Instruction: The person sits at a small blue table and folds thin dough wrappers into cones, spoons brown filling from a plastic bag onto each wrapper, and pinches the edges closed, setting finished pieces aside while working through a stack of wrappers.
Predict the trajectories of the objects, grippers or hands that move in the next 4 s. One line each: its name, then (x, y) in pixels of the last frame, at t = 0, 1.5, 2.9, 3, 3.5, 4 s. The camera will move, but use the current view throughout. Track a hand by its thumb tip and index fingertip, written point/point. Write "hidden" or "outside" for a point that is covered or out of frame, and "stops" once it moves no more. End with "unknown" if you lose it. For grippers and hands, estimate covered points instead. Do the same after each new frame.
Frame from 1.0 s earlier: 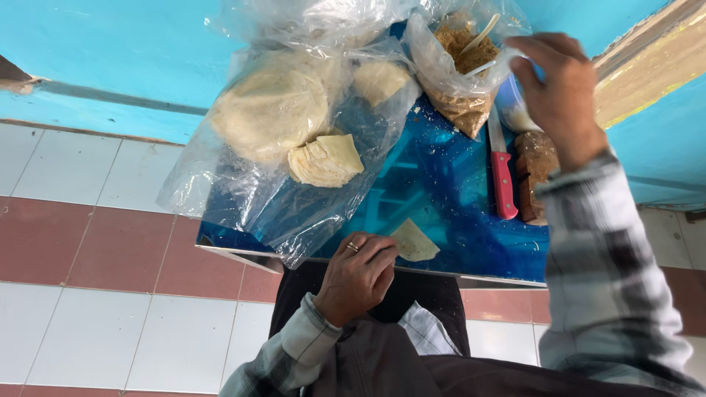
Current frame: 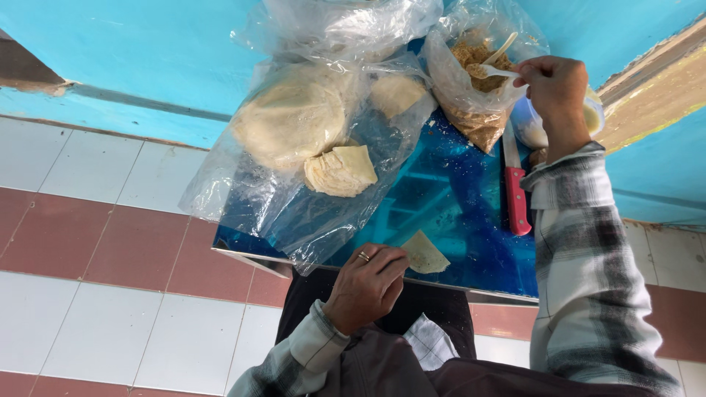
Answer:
small white plastic spoon: (495, 72) (438, 255) (463, 249) (477, 228) hidden hidden
left hand: (401, 274)/(406, 263) (401, 267)/(406, 252) (423, 269)/(418, 261) (426, 268)/(420, 264) (404, 254)/(407, 249) (402, 255)/(407, 249)
right hand: (525, 66)/(519, 68) (476, 258)/(469, 253) (500, 256)/(494, 250) (517, 236)/(510, 230) (500, 77)/(487, 69) (554, 152)/(565, 131)

